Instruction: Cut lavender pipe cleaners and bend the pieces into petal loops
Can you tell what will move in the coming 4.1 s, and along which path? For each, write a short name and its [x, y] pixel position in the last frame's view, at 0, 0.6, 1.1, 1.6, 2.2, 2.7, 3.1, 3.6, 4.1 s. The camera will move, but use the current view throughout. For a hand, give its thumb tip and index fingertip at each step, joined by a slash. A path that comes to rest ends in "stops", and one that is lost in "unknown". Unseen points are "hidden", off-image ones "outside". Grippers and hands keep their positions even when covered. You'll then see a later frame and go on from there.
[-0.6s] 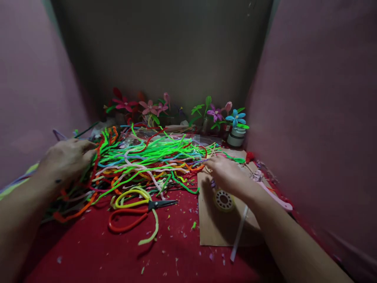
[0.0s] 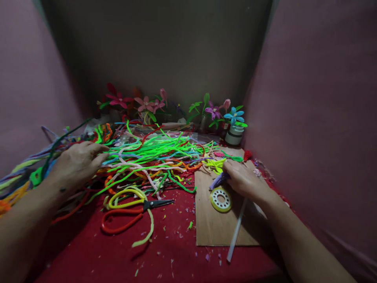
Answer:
short lavender pipe cleaner: hidden hidden hidden hidden hidden [207, 156] [205, 162] [216, 171] [211, 167]
left hand: [108, 152]/[108, 152] [110, 154]/[109, 154] [137, 167]/[140, 165] [139, 170]/[141, 172] [156, 166]/[159, 158] [186, 164]/[188, 161] [201, 173]/[205, 154] [206, 174]/[208, 176] [205, 167]/[206, 167]
right hand: [230, 175]/[226, 176] [227, 171]/[221, 165] [175, 222]/[173, 226] [178, 207]/[175, 211] [207, 161]/[204, 160] [218, 159]/[218, 165] [229, 173]/[226, 176] [231, 178]/[229, 178] [232, 173]/[228, 175]

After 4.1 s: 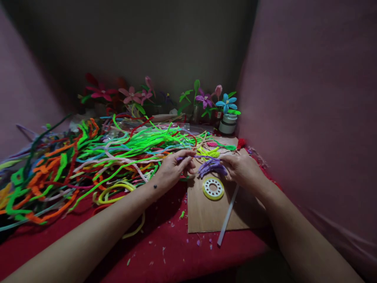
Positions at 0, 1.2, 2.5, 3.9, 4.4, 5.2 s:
bundle of multicolored pipe cleaners: [21, 164] [21, 164] [21, 164] [21, 164] outside outside
left hand: [194, 158]/[197, 158] [112, 133]/[114, 136] [140, 145]/[144, 147] [59, 171]/[50, 175] [27, 171]/[40, 170] [32, 181]/[23, 170]
right hand: [223, 163]/[220, 164] [174, 139]/[169, 129] [164, 157]/[160, 157] unknown

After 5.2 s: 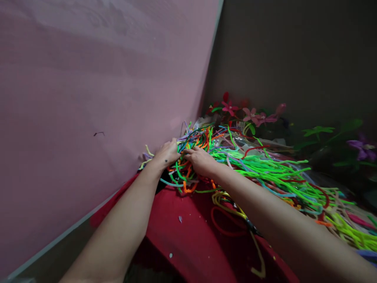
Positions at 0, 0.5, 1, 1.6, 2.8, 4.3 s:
bundle of multicolored pipe cleaners: [178, 146] [179, 139] [185, 136] [180, 134] [182, 139] [182, 138]
bunch of long lavender pipe cleaners: hidden hidden hidden [190, 102] [196, 111] [208, 122]
left hand: [179, 151]/[177, 142] [175, 144]/[176, 133] [185, 142]/[184, 129] [183, 138]/[181, 131] [195, 139]/[191, 137] [190, 137]/[188, 139]
right hand: [191, 161]/[183, 160] [195, 162]/[186, 159] [188, 142]/[185, 148] [189, 140]/[185, 142] [194, 127]/[197, 131] [198, 125]/[202, 128]

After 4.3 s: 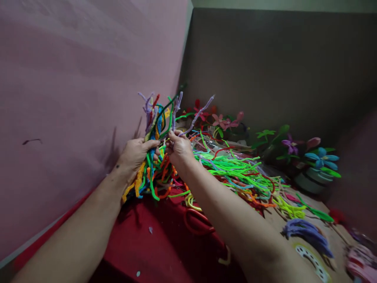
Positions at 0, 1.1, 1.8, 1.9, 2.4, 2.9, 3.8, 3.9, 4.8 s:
bundle of multicolored pipe cleaners: [151, 144] [148, 146] [149, 156] stops
bunch of long lavender pipe cleaners: [178, 127] [229, 139] [261, 190] [259, 188] [280, 201] [288, 210] [291, 223] [290, 222] [253, 227]
left hand: [160, 143]/[158, 145] [156, 147]/[146, 141] [252, 194]/[248, 205] [253, 190]/[249, 200] [264, 204]/[252, 207] [267, 222]/[259, 220] [253, 229]/[233, 235] [245, 228]/[229, 235] [216, 214]/[207, 212]
right hand: [168, 131]/[173, 133] [225, 134]/[224, 133] [248, 184]/[249, 187] [248, 197]/[247, 193] [248, 237]/[243, 225] [268, 191]/[262, 190] [276, 190]/[285, 188] [278, 190]/[285, 187] [255, 226]/[246, 206]

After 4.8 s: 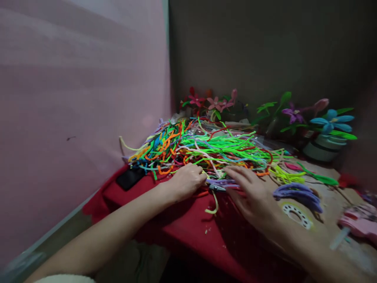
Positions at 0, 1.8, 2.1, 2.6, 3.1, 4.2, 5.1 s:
bundle of multicolored pipe cleaners: [148, 147] hidden [146, 130] [148, 131] [147, 130] [148, 136] [148, 137]
bunch of long lavender pipe cleaners: [227, 185] [186, 179] stops
right hand: [232, 186]/[225, 171] [164, 154]/[158, 146] [162, 163]/[159, 153] [168, 166]/[160, 152] [174, 149]/[165, 149] [160, 135]/[162, 133] [162, 132]/[166, 131]

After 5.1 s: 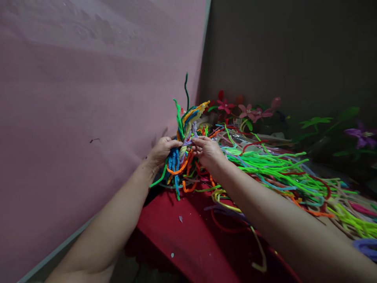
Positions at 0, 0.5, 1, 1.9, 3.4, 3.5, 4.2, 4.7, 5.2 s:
bundle of multicolored pipe cleaners: [178, 144] [179, 145] [171, 144] [164, 136] [171, 147] stops
long purple pipe cleaner: hidden hidden hidden hidden hidden hidden hidden [219, 136] [258, 114]
left hand: [184, 146]/[183, 147] [185, 148]/[187, 141] [176, 143]/[179, 143] [172, 142]/[169, 137] [177, 143]/[175, 141] [178, 144]/[177, 143] [191, 154]/[194, 149] [193, 154]/[194, 150] [196, 152]/[194, 147]
right hand: [192, 139]/[197, 139] [189, 144]/[192, 142] [195, 144]/[198, 140] [186, 148]/[185, 148] [198, 171]/[191, 166] [199, 169]/[191, 166] [218, 150]/[214, 150] [225, 145]/[222, 147] [259, 119]/[256, 126]

